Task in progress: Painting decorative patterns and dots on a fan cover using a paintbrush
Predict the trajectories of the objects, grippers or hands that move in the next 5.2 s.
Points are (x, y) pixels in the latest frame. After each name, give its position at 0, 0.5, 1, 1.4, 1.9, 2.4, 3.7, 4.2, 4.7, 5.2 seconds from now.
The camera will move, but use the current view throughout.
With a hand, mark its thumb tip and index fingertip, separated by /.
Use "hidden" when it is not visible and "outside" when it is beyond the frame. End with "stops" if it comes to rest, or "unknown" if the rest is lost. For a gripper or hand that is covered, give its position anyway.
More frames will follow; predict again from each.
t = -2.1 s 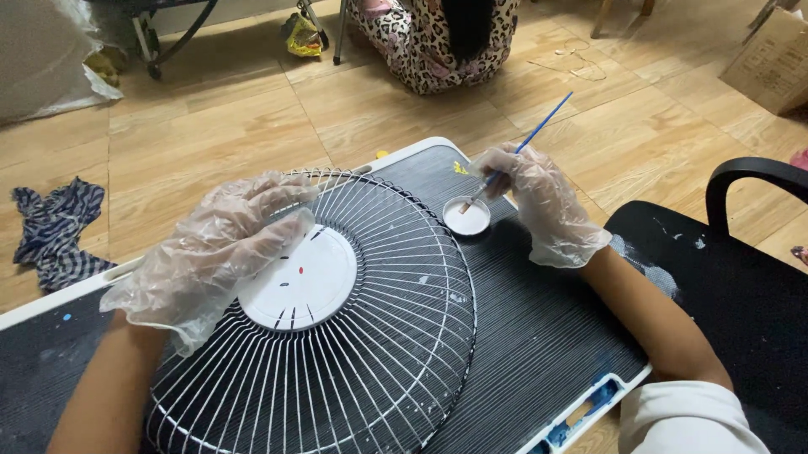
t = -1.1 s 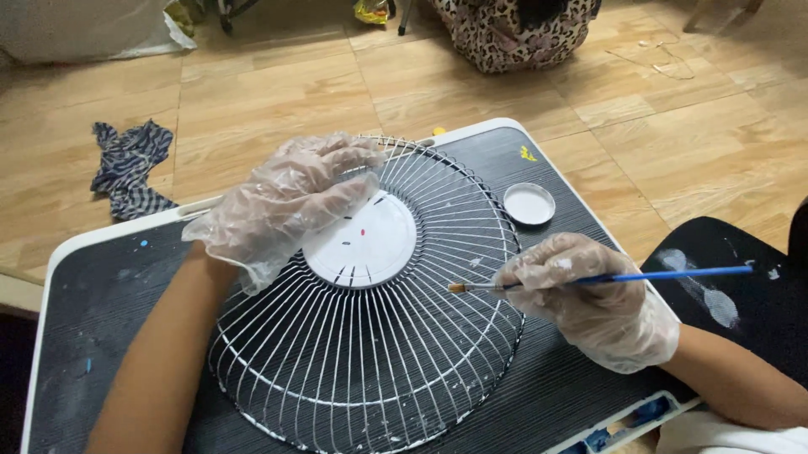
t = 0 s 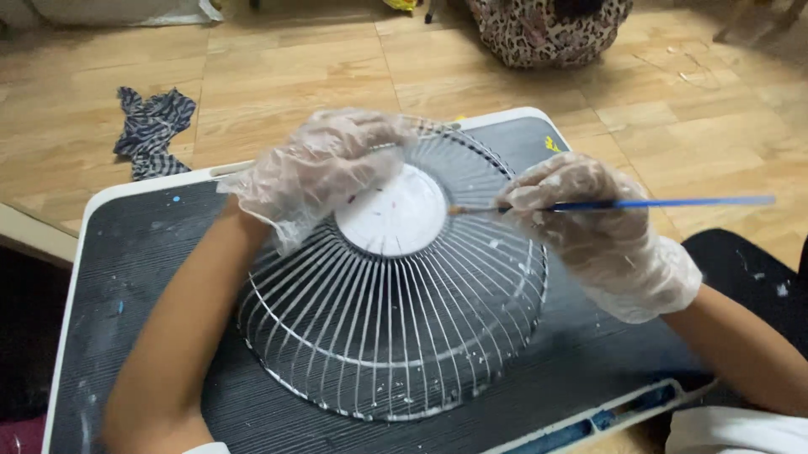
blue paintbrush: (612, 204) (576, 195) (552, 195) (552, 224) (561, 226) (554, 218) (577, 273) (575, 226) (558, 249) (558, 244)
round wire fan cover with cat face: (391, 232) (395, 255) (400, 255) (398, 252) (399, 254) (394, 258) (395, 250) stops
left hand: (401, 161)/(416, 149) (402, 181)/(424, 167) (402, 182)/(423, 165) (405, 173)/(424, 160) (403, 180)/(423, 166) (396, 186)/(419, 171) (402, 190)/(421, 171) (410, 191)/(424, 169) stops
right hand: (521, 230)/(534, 202) (507, 214)/(497, 199) (466, 218)/(468, 199) (466, 225)/(476, 217) (477, 240)/(486, 240) (470, 246)/(478, 246) (485, 278)/(490, 270) (516, 251)/(496, 241) (484, 250)/(486, 234) (484, 240)/(490, 233)

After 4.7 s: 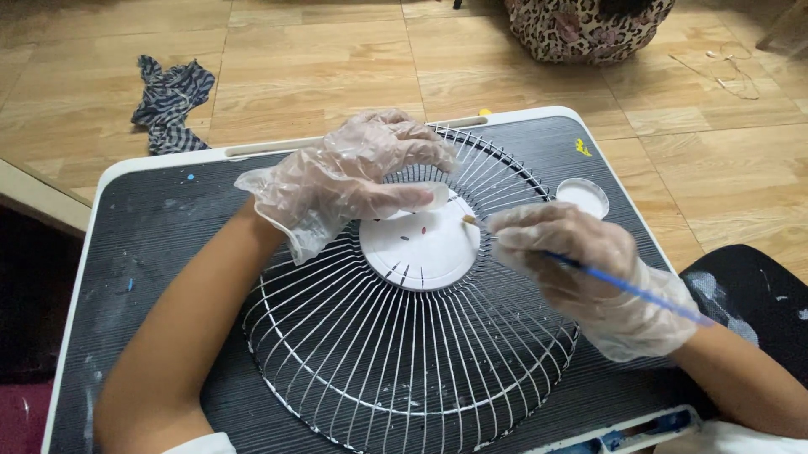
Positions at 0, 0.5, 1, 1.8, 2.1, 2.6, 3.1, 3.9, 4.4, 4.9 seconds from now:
blue paintbrush: (588, 270) (588, 264) (591, 269) (627, 291) (631, 287) (595, 349) (598, 316) (620, 250) (593, 251) (585, 256)
left hand: (434, 198)/(446, 175) (438, 196)/(450, 172) (436, 197)/(447, 176) (441, 162)/(459, 159) (431, 142)/(448, 133) (424, 145)/(421, 126) (421, 147)/(422, 131) (425, 145)/(426, 131) stops
right hand: (507, 262)/(512, 248) (508, 252)/(515, 246) (511, 256)/(526, 251) (527, 290)/(537, 273) (530, 276)/(542, 267) (520, 311)/(520, 293) (504, 307)/(514, 289) (582, 223)/(529, 226) (512, 234)/(516, 221) (502, 237)/(510, 224)

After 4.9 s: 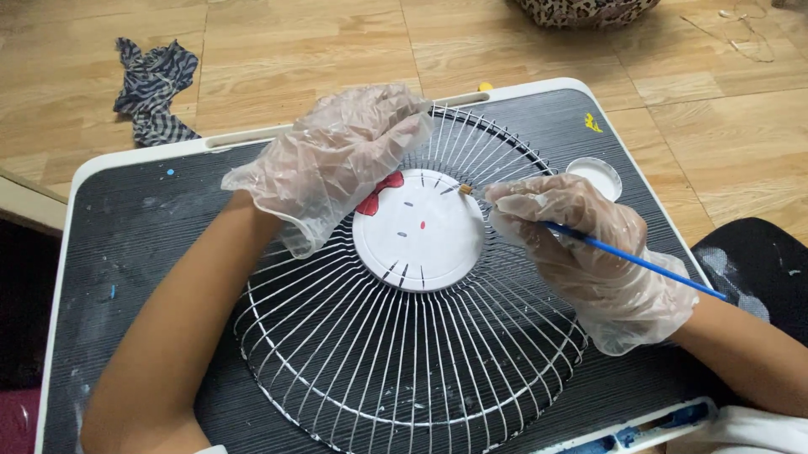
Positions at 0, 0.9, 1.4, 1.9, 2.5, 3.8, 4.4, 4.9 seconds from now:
blue paintbrush: (593, 242) (620, 220) (592, 241) (615, 203) (610, 263) (594, 272) (606, 272) (601, 266)
left hand: (417, 132)/(418, 109) (414, 128)/(416, 112) (411, 130)/(410, 107) (423, 130)/(419, 112) (420, 128)/(417, 120) (419, 126)/(414, 120) (416, 130)/(416, 119) (416, 128)/(403, 146)
right hand: (502, 224)/(511, 211) (526, 236)/(532, 208) (494, 227)/(498, 217) (537, 220)/(536, 195) (491, 278)/(526, 273) (489, 272)/(511, 267) (505, 275)/(512, 268) (499, 282)/(515, 271)

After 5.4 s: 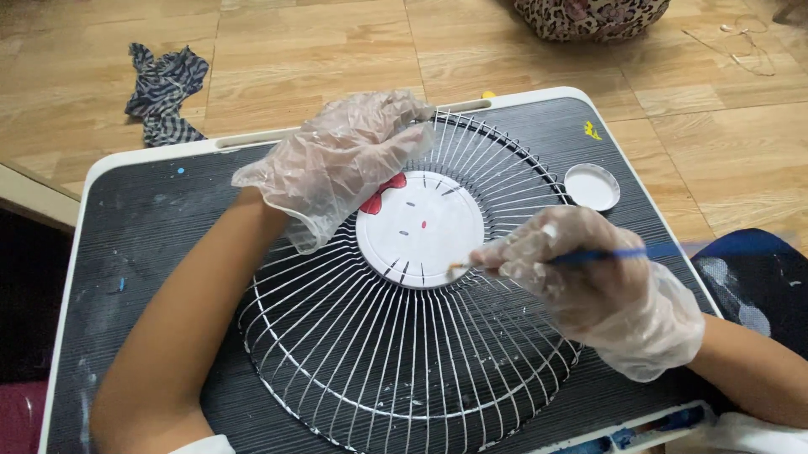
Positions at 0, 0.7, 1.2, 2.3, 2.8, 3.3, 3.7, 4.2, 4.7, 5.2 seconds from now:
blue paintbrush: (612, 255) (614, 134) (643, 115) (602, 278) (667, 217) (638, 208) (691, 178) (691, 232) (660, 234) (665, 268)
round wire fan cover with cat face: (418, 251) (421, 247) (431, 245) (401, 259) (401, 259) (399, 264) (402, 263) (418, 256) stops
left hand: (426, 136)/(419, 117) (429, 127)/(434, 81) (531, 378)/(532, 341) (238, 342)/(305, 306) (158, 130)/(213, 77) (349, 227)/(373, 151) (367, 157)/(389, 117) (409, 131)/(389, 112) (385, 115)/(378, 102) (401, 126)/(387, 102)
right hand: (525, 281)/(539, 278) (576, 133)/(585, 135) (626, 137)/(621, 143) (597, 322)/(563, 324) (635, 230)/(630, 220) (578, 264)/(574, 217) (628, 221)/(633, 182) (594, 275)/(588, 258) (557, 260)/(572, 243) (565, 270)/(574, 263)

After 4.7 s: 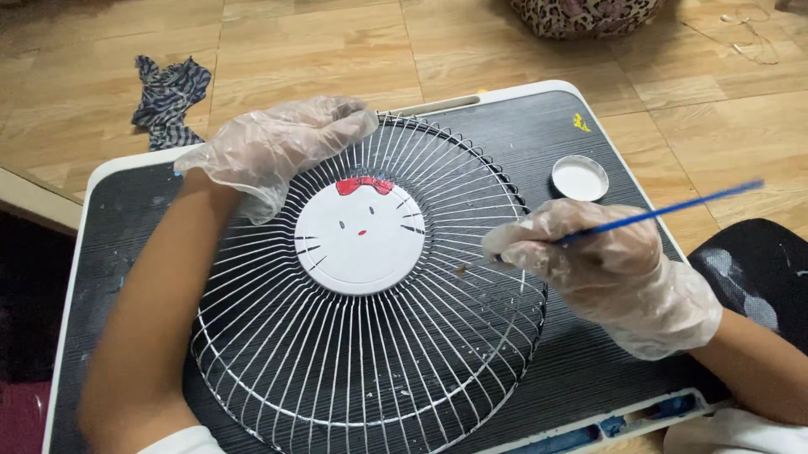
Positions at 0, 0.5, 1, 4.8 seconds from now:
blue paintbrush: (610, 226) (621, 260) (585, 179) (608, 221)
left hand: (344, 118)/(346, 105) (359, 128)/(355, 105) (365, 128)/(357, 108) (463, 387)/(533, 393)
right hand: (512, 256)/(525, 238) (525, 266)/(531, 258) (527, 221)/(526, 220) (529, 251)/(530, 240)

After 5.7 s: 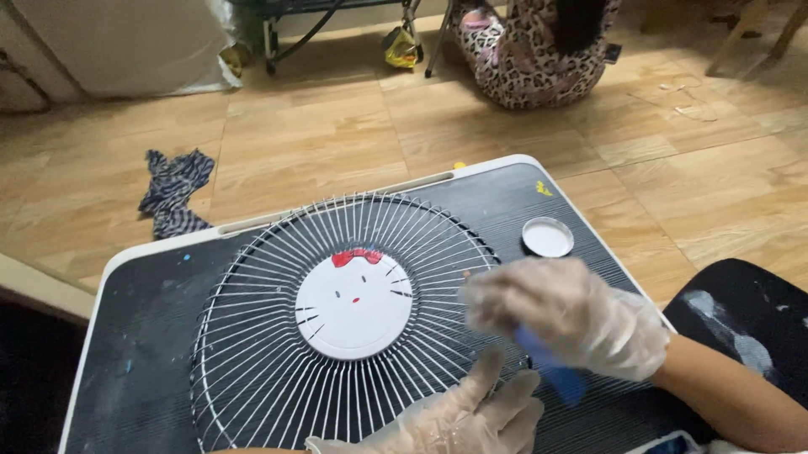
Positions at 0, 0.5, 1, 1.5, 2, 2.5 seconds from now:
blue paintbrush: (524, 335) (535, 315) (561, 245) (575, 258) (560, 289) (570, 279)
left hand: (468, 380)/(495, 345) (499, 432)/(509, 421) (501, 424)/(513, 417) (488, 434)/(504, 426) (484, 440)/(503, 436) (488, 432)/(498, 431)
right hand: (478, 311)/(471, 292) (478, 297)/(474, 280) (505, 282)/(504, 281) (504, 284)/(502, 274) (485, 304)/(488, 268) (514, 290)/(516, 278)

